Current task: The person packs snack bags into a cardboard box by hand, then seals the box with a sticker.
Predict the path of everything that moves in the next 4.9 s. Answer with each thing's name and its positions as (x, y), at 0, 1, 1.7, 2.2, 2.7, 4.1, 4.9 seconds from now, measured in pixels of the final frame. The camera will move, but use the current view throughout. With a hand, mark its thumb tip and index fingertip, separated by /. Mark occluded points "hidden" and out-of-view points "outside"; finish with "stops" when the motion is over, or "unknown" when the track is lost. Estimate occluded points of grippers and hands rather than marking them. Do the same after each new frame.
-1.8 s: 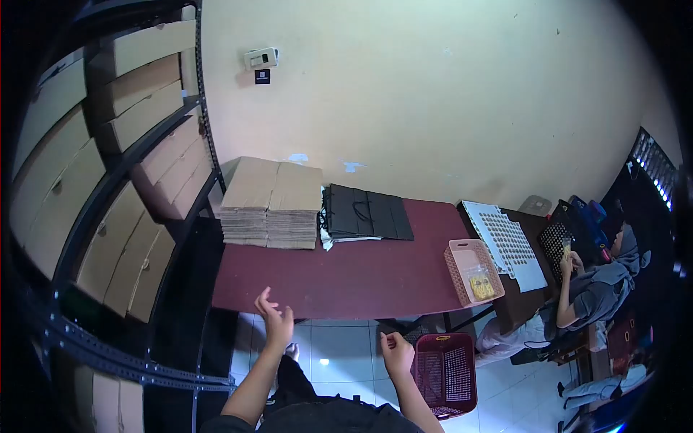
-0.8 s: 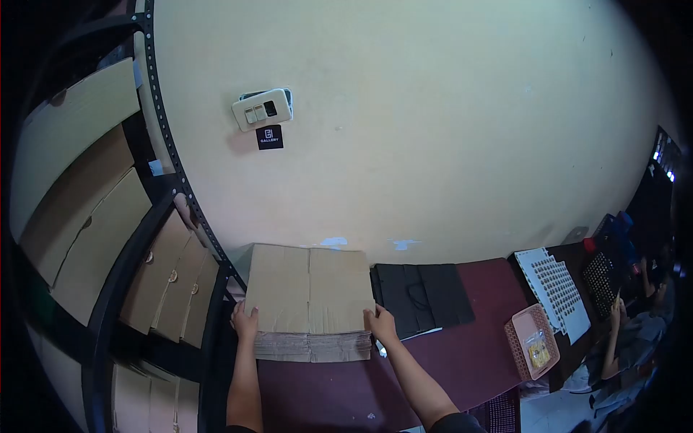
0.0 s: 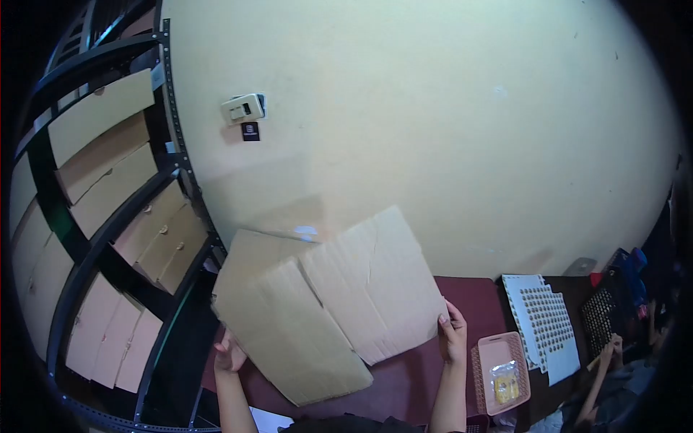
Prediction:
brown cardboard box: (330, 309) (403, 336) (404, 335) (397, 363) (399, 362) (372, 368) (391, 376)
left hand: (219, 345)/(241, 312) (388, 364)/(378, 349) (355, 356)/(340, 335) (393, 369)/(385, 343) (338, 396)/(365, 384) (354, 359)/(348, 335) (395, 374)/(403, 348)
right hand: (441, 316)/(442, 302) (405, 363)/(404, 348) (439, 377)/(441, 359) (426, 375)/(421, 360) (447, 362)/(446, 353) (408, 383)/(406, 368) (433, 389)/(429, 372)

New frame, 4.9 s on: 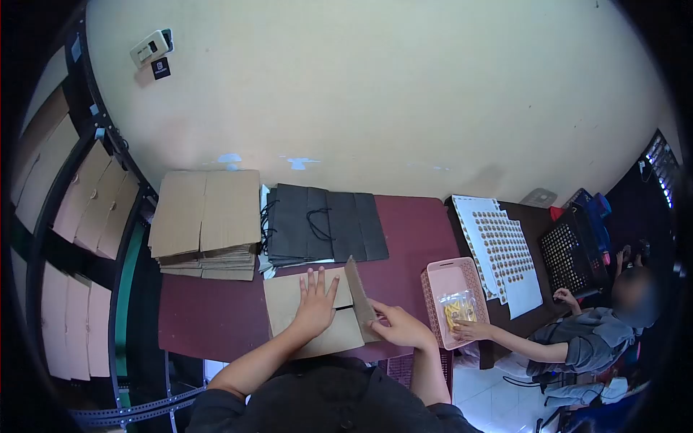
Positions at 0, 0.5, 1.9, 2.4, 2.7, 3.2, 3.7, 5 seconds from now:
brown cardboard box: (323, 311) (321, 307) (306, 314) (309, 313) (307, 315) (303, 313) (304, 311) (326, 308)
left hand: (332, 307)/(336, 277) (327, 295)/(331, 271) (319, 279)/(326, 266) (321, 284)/(330, 266) (312, 300)/(324, 271) (305, 309)/(322, 283) (309, 315)/(311, 286) (291, 305)/(282, 278)
right hand: (370, 325)/(365, 304) (359, 265)/(346, 253) (344, 316)/(337, 295) (344, 318)/(333, 304) (340, 318)/(328, 305) (323, 319)/(323, 308) (346, 305)/(346, 309) (361, 301)/(366, 281)

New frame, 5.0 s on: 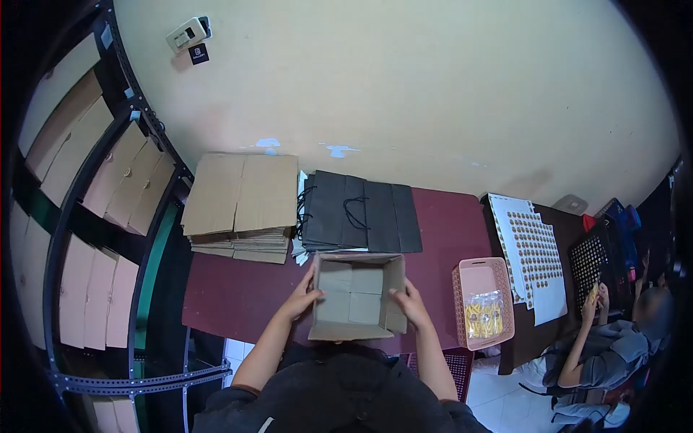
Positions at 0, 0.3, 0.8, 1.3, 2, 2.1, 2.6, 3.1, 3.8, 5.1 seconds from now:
brown cardboard box: (356, 296) (352, 292) (353, 298) (353, 298) (336, 311) (334, 316) (327, 322) (322, 321) (346, 306) (372, 277)
left hand: (322, 290)/(315, 263) (286, 281)/(278, 259) (317, 306)/(307, 283) (323, 306)/(310, 283) (307, 351)/(298, 343) (306, 350)/(297, 343) (308, 290)/(314, 279) (304, 301)/(309, 278) (310, 308)/(308, 278) (473, 318)/(482, 307)
right hand: (392, 291)/(398, 272) (409, 292)/(424, 280) (376, 302)/(401, 281) (362, 338)/(369, 314) (315, 286)/(313, 260) (326, 281)/(330, 269) (323, 287)/(329, 280) (348, 336)/(374, 314) (385, 313)/(395, 299) (465, 331)/(481, 319)

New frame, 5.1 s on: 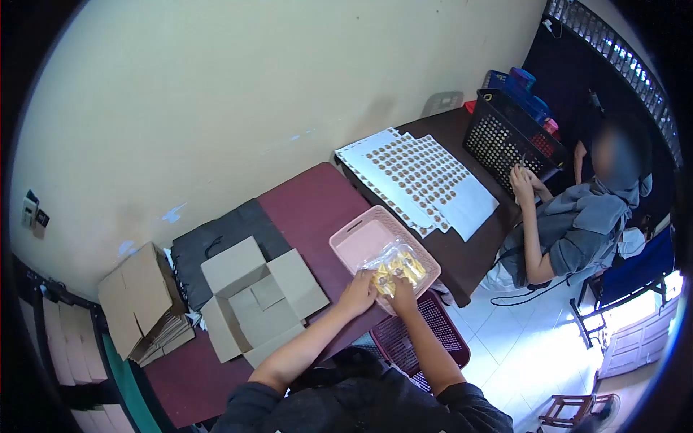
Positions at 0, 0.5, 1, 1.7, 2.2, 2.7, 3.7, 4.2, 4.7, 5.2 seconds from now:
clear bag of yellow snack sticks: (386, 274) (388, 259) (273, 301) (225, 335) (227, 333) (226, 340) (220, 344) (221, 356) (207, 344) (219, 347)
left hand: (372, 288)/(375, 272) (371, 254)/(358, 229) (273, 307)/(257, 290) (218, 339)/(212, 323) (229, 341)/(216, 317) (235, 355)/(215, 323) (224, 349)/(212, 331) (204, 346)/(184, 315) (207, 348)/(203, 325) (216, 344)/(211, 339)
right hand: (385, 297)/(394, 276) (388, 279)/(404, 256) (294, 301)/(300, 277) (226, 337)/(223, 327) (228, 334)/(228, 303) (223, 342)/(222, 330) (222, 332)/(221, 329) (221, 338)/(225, 342) (205, 336)/(197, 320) (215, 326)/(216, 307)

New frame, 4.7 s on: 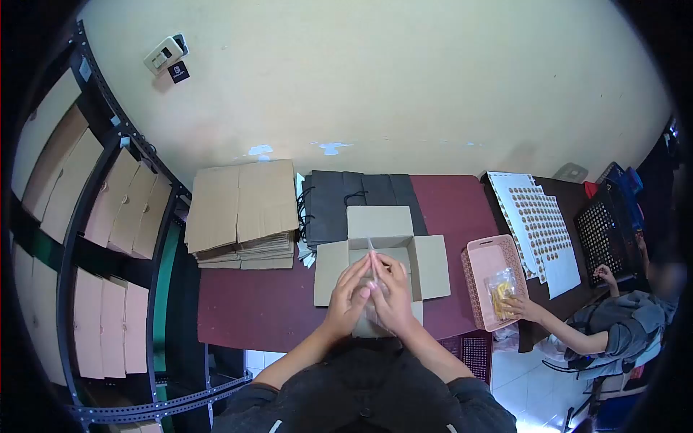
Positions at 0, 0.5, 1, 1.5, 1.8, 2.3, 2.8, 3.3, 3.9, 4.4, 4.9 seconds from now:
clear bag of yellow snack sticks: (371, 284) (369, 291) (367, 312) (369, 306) (386, 278) (376, 274) (364, 274) stops
clear bag of yellow snack sticks: (501, 294) (501, 294) (501, 294) (501, 294) (501, 294) (501, 294) (501, 294) (501, 294) (491, 293) (523, 273) (481, 267)
left hand: (371, 288)/(370, 263) (367, 288)/(361, 281) (354, 288)/(367, 291) (355, 286)/(364, 282) (379, 298)/(377, 266) (378, 284)/(366, 262) (373, 299)/(371, 284) (438, 305)/(443, 293) (491, 299)/(484, 297) (512, 283)/(507, 264) (477, 273)/(471, 259)
right hand: (379, 276)/(372, 256) (378, 270)/(386, 252) (386, 288)/(377, 285) (388, 282)/(385, 282) (409, 269)/(403, 269) (385, 274)/(395, 262) (370, 273)/(374, 271) (471, 291)/(472, 284) (489, 314)/(500, 300) (508, 294)/(516, 281) (483, 286)/(486, 265)

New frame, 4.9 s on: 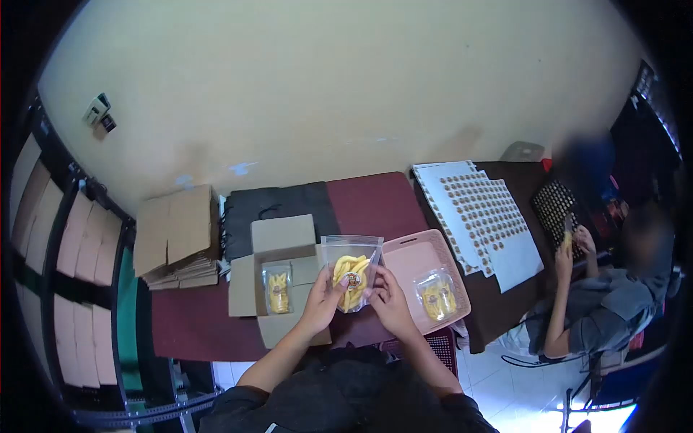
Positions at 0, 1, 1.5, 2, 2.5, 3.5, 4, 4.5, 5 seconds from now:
clear bag of yellow snack sticks: (351, 274) (256, 284) (264, 278) (262, 281) (274, 287) (258, 281) (276, 300) (266, 296) (293, 299)
left hand: (346, 280)/(346, 264) (260, 294)/(250, 270) (267, 292)/(258, 270) (261, 296)/(255, 272) (280, 315)/(263, 276) (266, 290)/(259, 266) (264, 281)/(276, 279) (252, 269)/(259, 272) (264, 266)/(279, 265)
right hand: (361, 293)/(370, 270) (255, 280)/(258, 268) (267, 269)/(264, 264) (263, 271)/(263, 264) (278, 269)/(278, 263) (266, 285)/(257, 267) (280, 272)/(277, 272) (275, 269)/(272, 271) (300, 289)/(286, 294)

